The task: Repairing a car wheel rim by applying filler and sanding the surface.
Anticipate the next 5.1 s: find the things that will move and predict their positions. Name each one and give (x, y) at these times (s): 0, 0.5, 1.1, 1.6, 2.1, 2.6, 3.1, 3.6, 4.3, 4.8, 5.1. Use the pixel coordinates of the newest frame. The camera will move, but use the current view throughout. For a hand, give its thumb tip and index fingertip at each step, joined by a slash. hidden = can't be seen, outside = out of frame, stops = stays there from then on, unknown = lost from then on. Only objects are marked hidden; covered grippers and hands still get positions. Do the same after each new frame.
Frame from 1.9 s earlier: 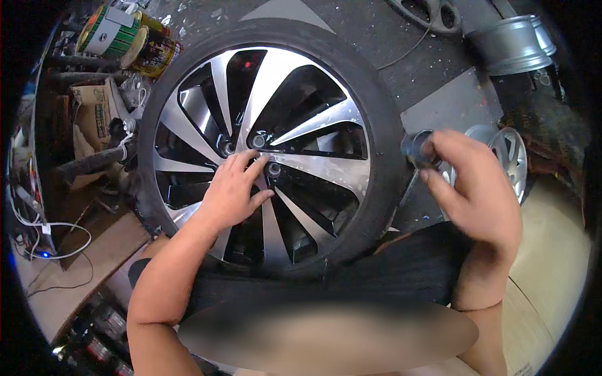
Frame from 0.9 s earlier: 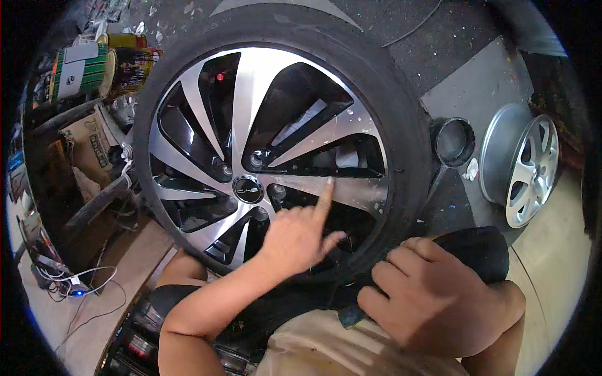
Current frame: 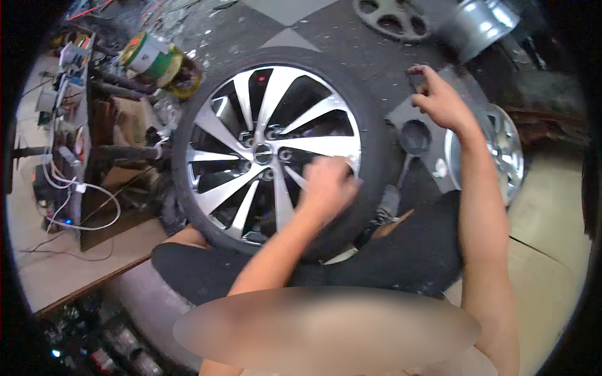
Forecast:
small folded piece of gray sandpaper: (417, 82) (413, 132) (382, 98) (325, 102) (323, 102) (325, 108) (322, 110) (321, 112) (322, 106) stops
left hand: (346, 180)/(339, 159) (267, 160)/(248, 148) (266, 164)/(248, 152) (265, 170)/(252, 149) stops
right hand: (412, 100)/(405, 80) (411, 141)/(410, 137) (382, 109)/(381, 100) (338, 121)/(328, 103) (337, 121)/(328, 105) (334, 122)/(324, 107) (335, 124)/(324, 105) (332, 125)/(322, 108) (331, 126)/(326, 107) stops

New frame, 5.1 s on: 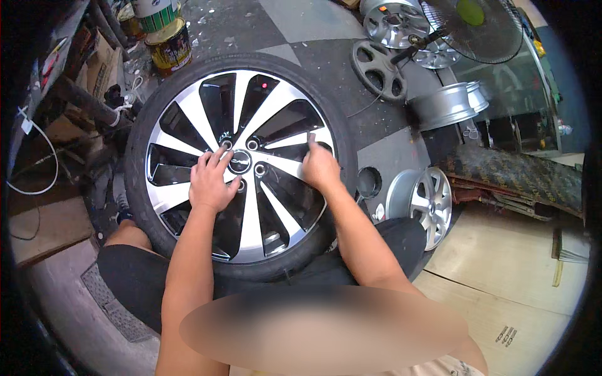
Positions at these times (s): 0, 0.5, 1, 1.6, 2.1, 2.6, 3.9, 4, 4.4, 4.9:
small folded piece of gray sandpaper: (311, 136) (311, 132) (312, 133) (306, 140) (310, 134) (332, 139) (306, 137) (310, 130) (305, 136) (301, 143)
right hand: (311, 156)/(313, 136) (309, 160)/(309, 139) (308, 156)/(309, 140) (306, 160)/(306, 138) (307, 155)/(307, 139) (338, 136)/(339, 133) (309, 150)/(310, 133) (310, 149)/(310, 132) (309, 148)/(308, 131) (305, 150)/(304, 143)

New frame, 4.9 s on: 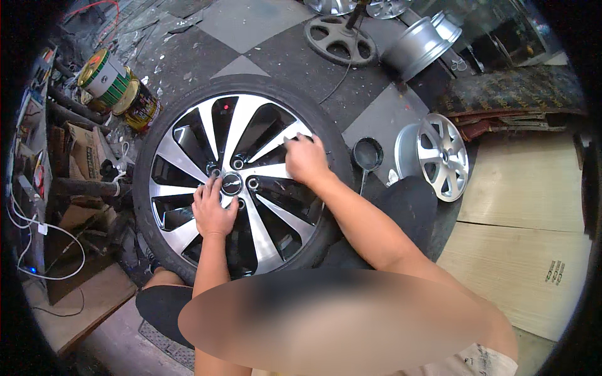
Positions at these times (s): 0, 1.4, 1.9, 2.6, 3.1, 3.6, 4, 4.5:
small folded piece of gray sandpaper: (289, 141) (305, 123) (306, 126) (306, 130) (309, 122) (304, 121) (305, 131) (307, 123)
right hand: (294, 146)/(292, 140) (299, 129)/(309, 129) stops

